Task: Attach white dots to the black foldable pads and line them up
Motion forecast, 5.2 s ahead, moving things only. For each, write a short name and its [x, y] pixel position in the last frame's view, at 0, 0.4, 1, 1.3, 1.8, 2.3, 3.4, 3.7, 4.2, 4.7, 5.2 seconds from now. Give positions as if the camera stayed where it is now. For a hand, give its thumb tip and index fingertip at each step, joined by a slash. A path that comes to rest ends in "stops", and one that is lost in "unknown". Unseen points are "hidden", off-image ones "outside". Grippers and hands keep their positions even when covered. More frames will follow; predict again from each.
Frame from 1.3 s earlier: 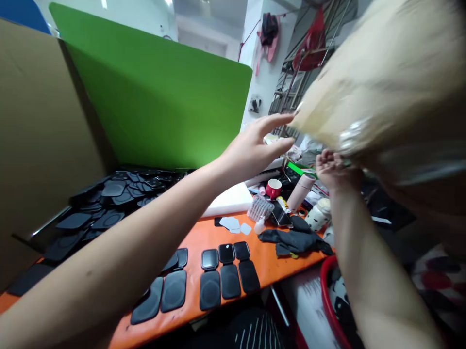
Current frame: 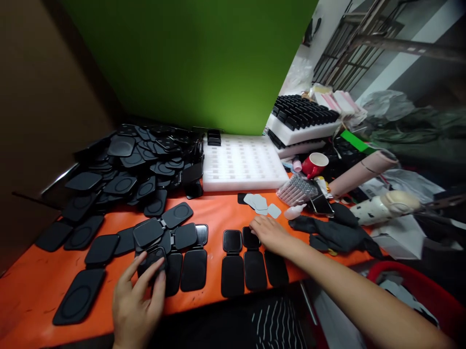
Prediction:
left hand: [167, 275]/[168, 261] [267, 298]/[272, 262] [266, 296]/[269, 261] [266, 296]/[270, 260] [268, 298]/[269, 259] [270, 299]/[270, 260] [269, 297]/[270, 260] [266, 294]/[271, 261] [267, 294]/[273, 263] [267, 294]/[274, 263] [258, 283]/[265, 274]
right hand: [255, 231]/[253, 231] [258, 233]/[255, 233] [258, 234]/[254, 234] [257, 233]/[255, 235] [257, 234]/[256, 235] [261, 234]/[259, 235] [276, 234]/[277, 238] [320, 276]/[323, 281] [325, 273]/[327, 277] [328, 272]/[330, 278] [306, 285]/[298, 284]

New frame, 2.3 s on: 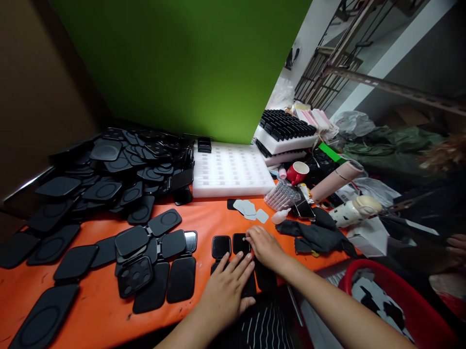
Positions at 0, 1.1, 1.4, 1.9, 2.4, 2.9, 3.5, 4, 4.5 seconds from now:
left hand: [258, 303]/[257, 264] [256, 302]/[257, 264] [254, 299]/[259, 265] [255, 299]/[261, 267] [255, 299]/[261, 267] [246, 287]/[253, 278] [237, 296]/[246, 274] [190, 282]/[200, 264] [141, 258]/[136, 238]
right hand: [249, 239]/[247, 240] [263, 238]/[264, 242] [303, 277]/[306, 282] [308, 275]/[310, 279] [311, 273]/[313, 279] [291, 286]/[284, 286] [248, 263]/[238, 261] [207, 250]/[201, 247] [160, 260]/[162, 240]

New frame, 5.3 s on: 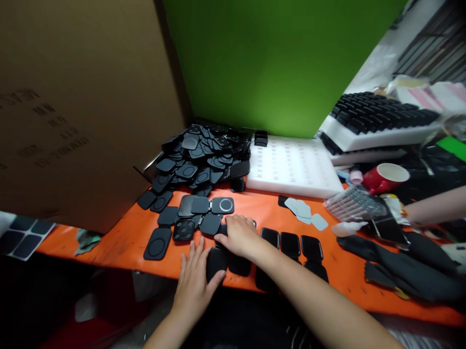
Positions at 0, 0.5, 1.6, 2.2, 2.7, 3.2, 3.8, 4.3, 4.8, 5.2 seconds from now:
black foldable pad: [216, 258] [245, 250] [272, 177] stops
black foldable pad: [240, 260] [240, 260] [240, 260] [252, 246] [246, 250] [242, 243] [240, 248] stops
black foldable pad: [268, 258] [268, 258] [268, 258] [268, 258] [268, 258] [277, 262] [281, 258] [269, 267] [268, 262] [268, 262]
black foldable pad: [291, 251] [291, 251] [291, 251] [291, 251] [291, 251] [291, 251] [291, 251] [291, 251] [292, 264] [295, 266]
left hand: [218, 270]/[212, 249] [236, 258]/[236, 248] [242, 254]/[235, 230] [245, 257]/[242, 244] [245, 250]/[242, 240] [263, 278]/[259, 244] [268, 258]/[270, 257] [266, 262]/[270, 252] [296, 317]/[311, 299] [292, 288]/[289, 262]
right hand: [216, 238]/[224, 225] [244, 244]/[242, 241] [277, 182]/[268, 190] [249, 237]/[249, 235] [244, 262]/[243, 234] [264, 230]/[271, 229] [267, 241]/[270, 240] [289, 251]/[276, 237] [287, 232]/[292, 232] [300, 250]/[297, 251]

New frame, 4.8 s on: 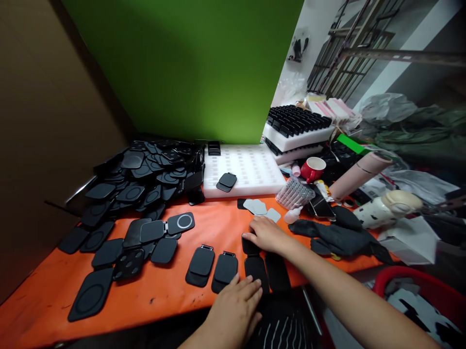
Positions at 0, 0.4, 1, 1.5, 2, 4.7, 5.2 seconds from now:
black foldable pad: [200, 265] [200, 265] [200, 265] [200, 265] [200, 265] [200, 265] [213, 247]
black foldable pad: [254, 263] [252, 265] [249, 257] [252, 250] stops
black foldable pad: [277, 270] [277, 270] [277, 270] [279, 260] [286, 274] hidden hidden
white slotted foam tray: hidden hidden hidden [307, 64] [307, 64] outside outside
left hand: [258, 316]/[270, 291] [250, 287]/[247, 262] [251, 263]/[252, 250] [264, 305]/[270, 276] [266, 305]/[268, 270] unknown
right hand: [244, 234]/[251, 232] [251, 247]/[251, 249] [266, 240]/[258, 227] [267, 259]/[268, 232] [272, 254]/[274, 250] outside outside

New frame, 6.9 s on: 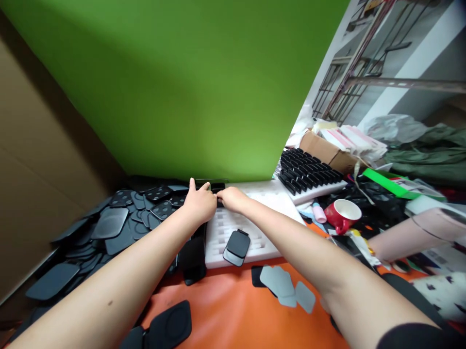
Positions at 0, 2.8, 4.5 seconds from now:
white slotted foam tray: [441, 208] [441, 208] [418, 258]
right hand: [218, 201]/[217, 202] outside outside

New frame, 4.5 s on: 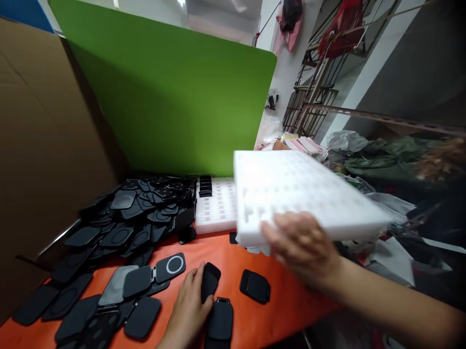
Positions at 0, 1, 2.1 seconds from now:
black foldable pad: [210, 281] [242, 231] [242, 258]
white slotted foam tray: [302, 194] hidden [218, 186]
right hand: [278, 244]/[263, 230] [248, 223]/[252, 232] [254, 271]/[250, 263]

